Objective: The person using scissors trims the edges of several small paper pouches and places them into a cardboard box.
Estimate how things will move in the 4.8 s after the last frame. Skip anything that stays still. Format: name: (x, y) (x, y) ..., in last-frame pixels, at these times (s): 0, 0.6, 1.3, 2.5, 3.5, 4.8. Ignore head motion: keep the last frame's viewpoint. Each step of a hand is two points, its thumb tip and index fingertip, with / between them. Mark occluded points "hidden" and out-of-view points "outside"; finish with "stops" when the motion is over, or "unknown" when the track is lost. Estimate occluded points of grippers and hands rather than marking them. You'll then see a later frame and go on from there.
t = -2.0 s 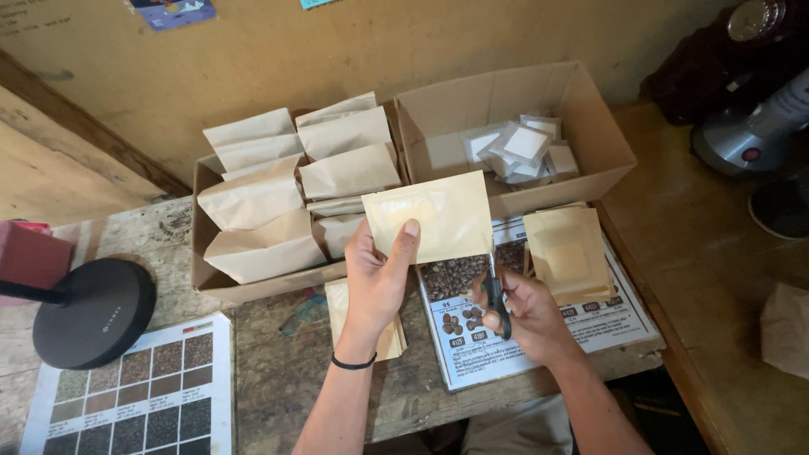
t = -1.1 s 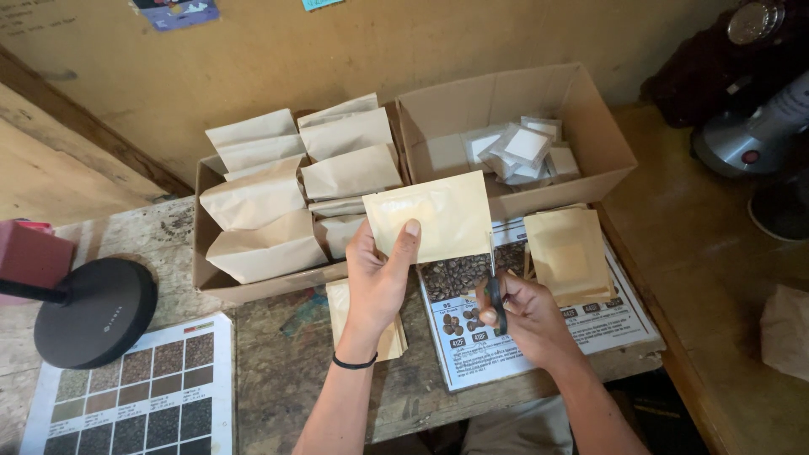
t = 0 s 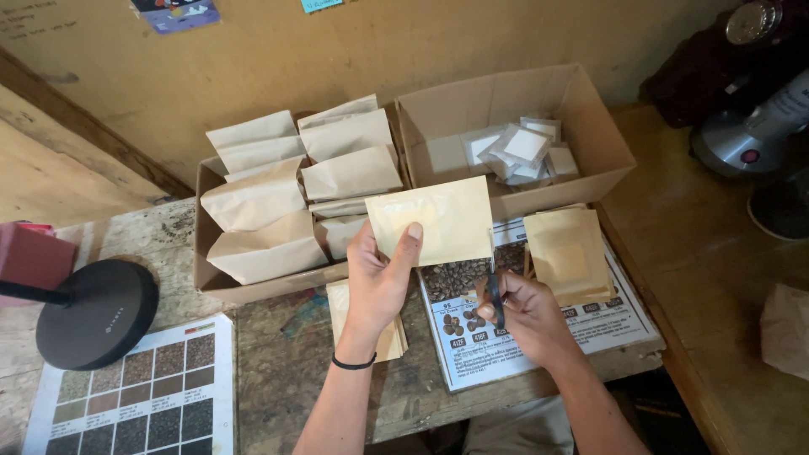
black and green scissors: (496, 286) (495, 283) (498, 280) (501, 274) (506, 269) (514, 262)
small tan paper pouch: (430, 222) (431, 225) (436, 228) (439, 230) (445, 235) (454, 240)
left hand: (415, 223)/(416, 232) (418, 220)/(416, 229) (424, 225)/(424, 236) (426, 228)/(429, 233) (435, 230)/(437, 235) (443, 234)/(446, 238)
right hand: (475, 309)/(484, 312) (476, 305)/(484, 308) (476, 301)/(485, 307) (480, 294)/(492, 300) (480, 287)/(496, 295) (486, 283)/(500, 291)

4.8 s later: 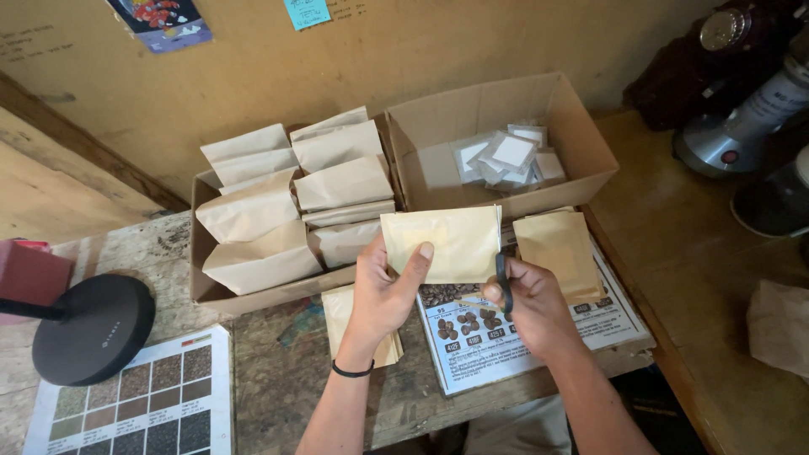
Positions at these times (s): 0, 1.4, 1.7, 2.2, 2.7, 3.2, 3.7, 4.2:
black and green scissors: (502, 265) (467, 309) stops
small tan paper pouch: (441, 245) (420, 223) (428, 230) (436, 236) (452, 253) (454, 252) (456, 261) (449, 255)
left hand: (431, 240)/(434, 244) (400, 224)/(408, 223) (413, 229)/(418, 227) (416, 233)/(423, 230) (419, 234)/(436, 235) (412, 234)/(434, 234) (434, 243)/(443, 253) (399, 232)/(428, 249)
right hand: (476, 286)/(490, 294) (473, 328)/(486, 316) (477, 330)/(488, 325) (518, 248)/(512, 242) (492, 276)/(489, 272) (502, 267)/(489, 256) (477, 285)/(468, 270) (499, 276)/(493, 270)

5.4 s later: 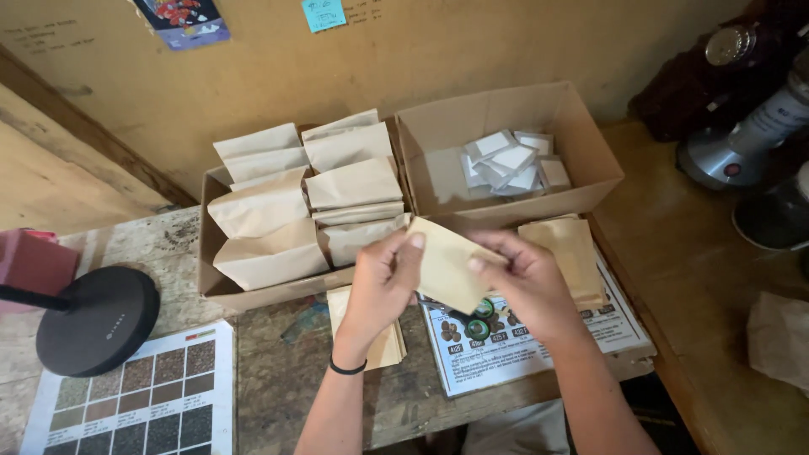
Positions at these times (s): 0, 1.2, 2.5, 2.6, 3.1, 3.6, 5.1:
black and green scissors: (473, 318) (473, 318) (473, 318) (473, 318) (473, 318) (473, 318) (484, 302)
small tan paper pouch: (453, 264) (358, 328) stops
small tan paper pouch: (562, 258) (562, 258) (557, 265) (560, 265) (479, 290) (469, 287) (423, 238)
left hand: (419, 241)/(428, 265) (339, 306)/(332, 314) (500, 282)/(500, 269) (485, 276)/(489, 259) (462, 269)/(462, 277) (451, 251)/(456, 275) (400, 235)/(401, 236)
right hand: (466, 267)/(464, 242) (381, 360)/(382, 346) (542, 273)/(588, 250) (559, 263)/(581, 258) (487, 281)/(492, 290) (495, 282)/(492, 296) (487, 316)/(491, 295)

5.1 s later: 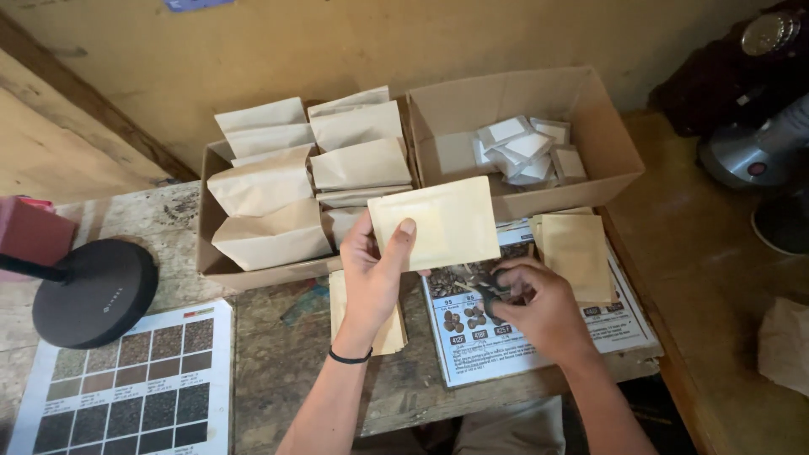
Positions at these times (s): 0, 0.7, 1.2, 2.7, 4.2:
right hand: (493, 308)/(499, 287) (475, 325)/(473, 302) (475, 318)/(476, 303) (475, 314)/(475, 305) (473, 315)/(478, 313)

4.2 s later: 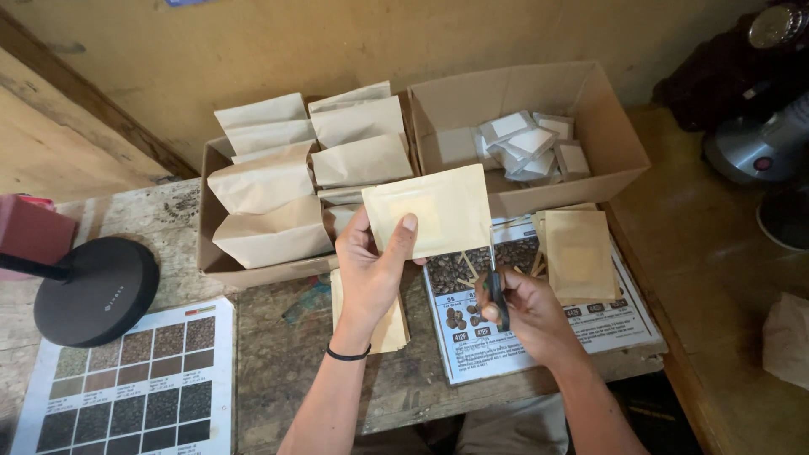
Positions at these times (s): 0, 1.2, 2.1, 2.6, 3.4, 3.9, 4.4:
left hand: (411, 215)/(407, 217) (417, 218)/(413, 219) (419, 220)/(414, 225) (417, 226)/(420, 214) stops
right hand: (478, 312)/(483, 310) (475, 309)/(488, 315) (477, 305)/(488, 312) (479, 300)/(488, 306) stops

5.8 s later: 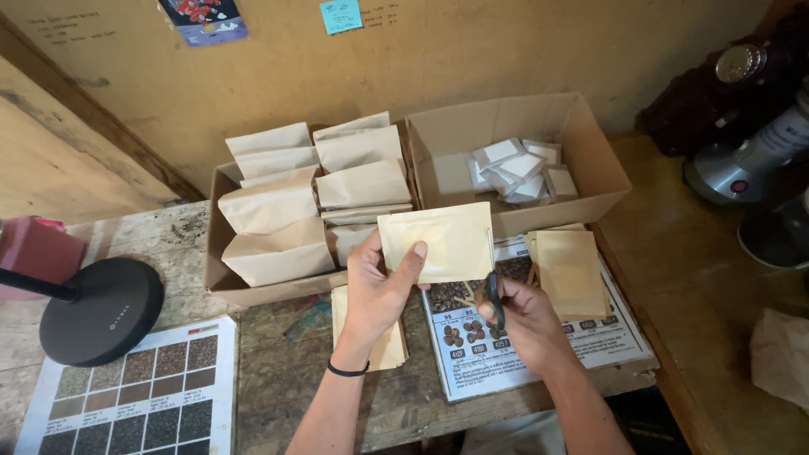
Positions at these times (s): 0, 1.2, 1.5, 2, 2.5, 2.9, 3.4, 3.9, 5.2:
black and green scissors: (493, 284) (495, 278) (497, 276) (500, 275) (505, 272) (505, 268) (512, 269) (468, 312) (477, 316)
small tan paper pouch: (436, 244) (439, 247) (440, 248) (442, 249) (445, 252) (448, 254) (437, 243) (438, 239) (468, 261)
left hand: (422, 248)/(422, 231) (426, 250)/(425, 235) (428, 245)/(423, 246) (431, 245)/(426, 245) (434, 249)/(429, 247) (439, 251)/(434, 250) (427, 241)/(422, 244) (422, 236)/(424, 236) (430, 243)/(454, 235)
right hand: (476, 304)/(483, 316) (478, 300)/(480, 304) (474, 297)/(490, 306) (476, 295)/(492, 304) (478, 288)/(490, 298) (477, 285)/(488, 296) (488, 288)/(494, 303) (482, 326)/(495, 324) (503, 277)/(522, 243)

